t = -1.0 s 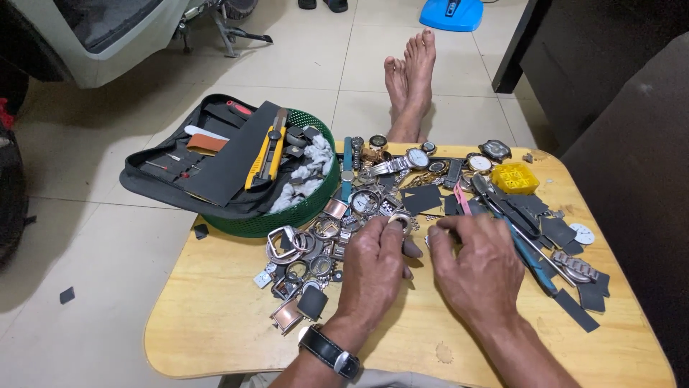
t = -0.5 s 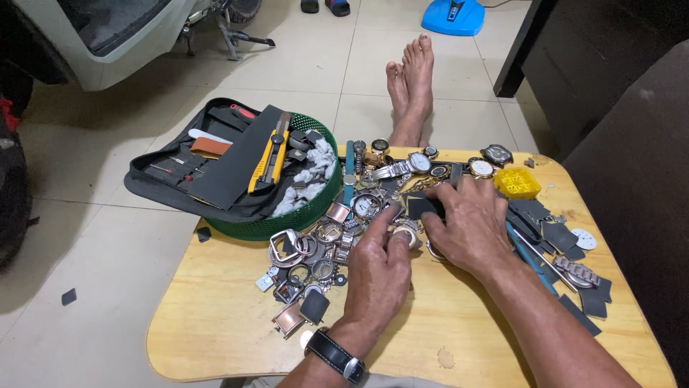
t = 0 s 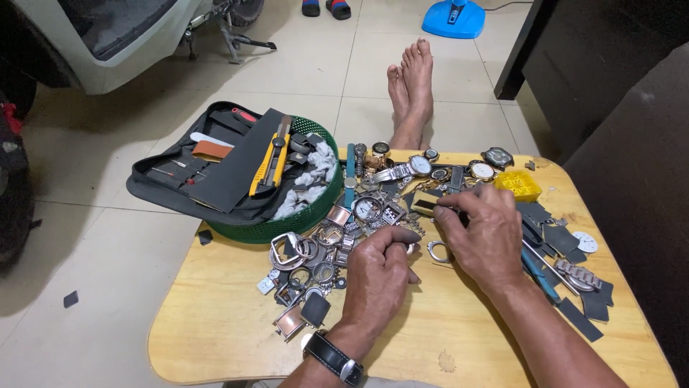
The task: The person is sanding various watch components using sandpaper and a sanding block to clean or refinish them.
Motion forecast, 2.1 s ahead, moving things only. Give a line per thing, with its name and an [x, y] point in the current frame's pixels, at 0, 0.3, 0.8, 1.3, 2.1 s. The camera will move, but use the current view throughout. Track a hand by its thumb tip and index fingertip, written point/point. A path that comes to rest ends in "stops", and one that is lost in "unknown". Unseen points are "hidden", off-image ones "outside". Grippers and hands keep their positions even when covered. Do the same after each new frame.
small sandpaper piece with grit number on tan back: [426, 204] [423, 223] [419, 224] [427, 233] [425, 245]
left hand: [401, 249]/[420, 242] [399, 222]/[414, 249] [408, 236]/[412, 238] [415, 243]/[419, 254] [415, 240]/[421, 246]
right hand: [437, 210]/[441, 205] [434, 241]/[432, 233] [451, 231]/[453, 225] [434, 244]/[434, 232] [446, 232]/[424, 237]

